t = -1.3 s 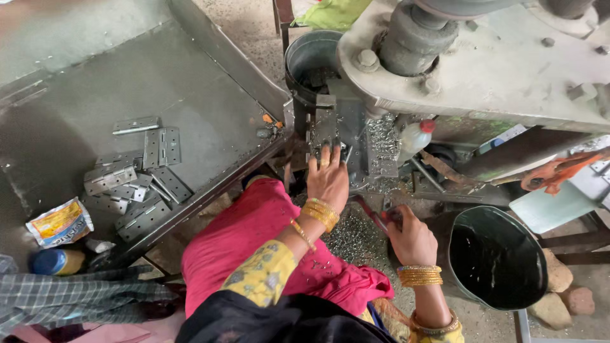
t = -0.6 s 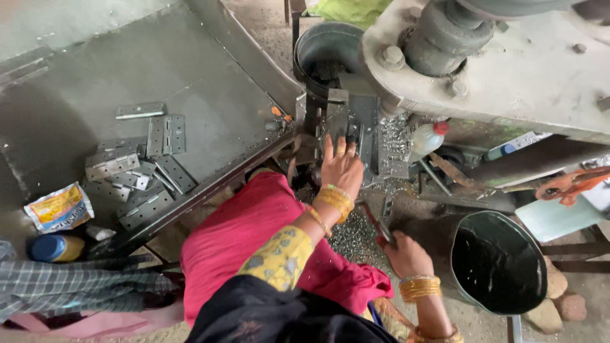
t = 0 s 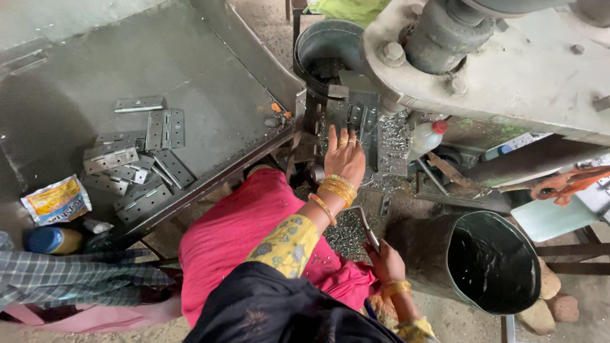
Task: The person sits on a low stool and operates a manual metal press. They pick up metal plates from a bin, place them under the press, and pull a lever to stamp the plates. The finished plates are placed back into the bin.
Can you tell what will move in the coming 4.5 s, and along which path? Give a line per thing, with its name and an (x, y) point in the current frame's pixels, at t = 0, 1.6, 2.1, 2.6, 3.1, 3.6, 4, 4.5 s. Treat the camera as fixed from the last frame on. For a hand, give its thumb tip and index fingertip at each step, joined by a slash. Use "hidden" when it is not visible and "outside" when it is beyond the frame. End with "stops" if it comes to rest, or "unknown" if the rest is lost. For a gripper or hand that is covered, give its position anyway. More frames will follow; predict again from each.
red metal press lever: (369, 233) (412, 212) (412, 212) (412, 212) (412, 212) (381, 211) (375, 231) (378, 225)
steel hinge plate: (360, 122) (374, 119) (374, 119) (374, 119) (374, 119) (374, 119) (375, 105) (372, 94)
steel hinge plate: (139, 104) (165, 106) (297, 161) (362, 189) (382, 177) (369, 160) (373, 141) (370, 129)
left hand: (359, 148)/(355, 137) (154, 111)/(159, 99) (296, 174)/(299, 152) (349, 183)/(351, 173) (360, 167)/(366, 159) (363, 179)/(359, 174) (364, 161)/(362, 158) (361, 152)/(358, 152)
right hand: (368, 241)/(377, 246) (427, 207)/(445, 192) (332, 209)/(343, 181) (371, 199)/(367, 182) (388, 192)/(380, 174) (396, 228)/(404, 216) (372, 241)/(382, 248) (380, 240)/(388, 243)

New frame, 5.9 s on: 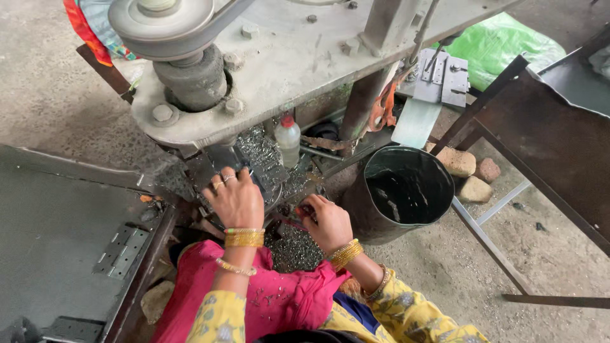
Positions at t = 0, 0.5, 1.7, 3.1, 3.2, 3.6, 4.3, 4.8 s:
red metal press lever: (299, 212) (301, 222) (319, 217) (305, 212) (305, 212) (305, 212) (308, 211) (320, 228)
steel hinge plate: (242, 175) (249, 187) (247, 152) (247, 144) (247, 144) (247, 144) (247, 144) (243, 142)
steel hinge plate: (114, 249) (114, 249) (114, 249) (119, 238) (117, 242) (111, 240) (240, 188) (234, 183)
left hand: (246, 185)/(242, 180) (254, 203)/(248, 198) (252, 179)/(249, 175) (134, 231)/(132, 224) (147, 235)/(136, 227) (132, 233)/(124, 228) (265, 194)/(263, 193) (261, 184)/(254, 178)
right hand: (304, 218)/(305, 206) (305, 234)/(315, 219) (326, 236)/(338, 231) (311, 198)/(320, 189) (312, 196)/(319, 186) (315, 202)/(320, 190) (321, 209)/(324, 197) (324, 238)/(336, 234)

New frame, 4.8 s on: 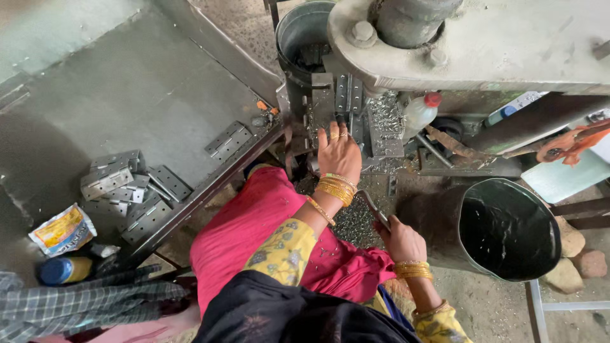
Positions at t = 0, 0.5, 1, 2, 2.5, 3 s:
red metal press lever: (376, 212) (375, 210) (376, 209) (369, 215) (381, 195) (381, 194)
steel hinge plate: (349, 95) (348, 86) (347, 80) hidden hidden hidden
steel hinge plate: (349, 131) (347, 123) (345, 113) (339, 98) (352, 156) (346, 141)
left hand: (351, 144)/(344, 136) (346, 146)/(342, 139) (342, 139)/(341, 137) (342, 124)/(339, 117) (346, 174)/(345, 165) (346, 157)/(343, 152)
right hand: (378, 224)/(389, 226) (374, 221)/(383, 227) (377, 224)/(388, 225) (367, 221)/(378, 224) (390, 209)/(403, 202) (385, 209)/(400, 200)

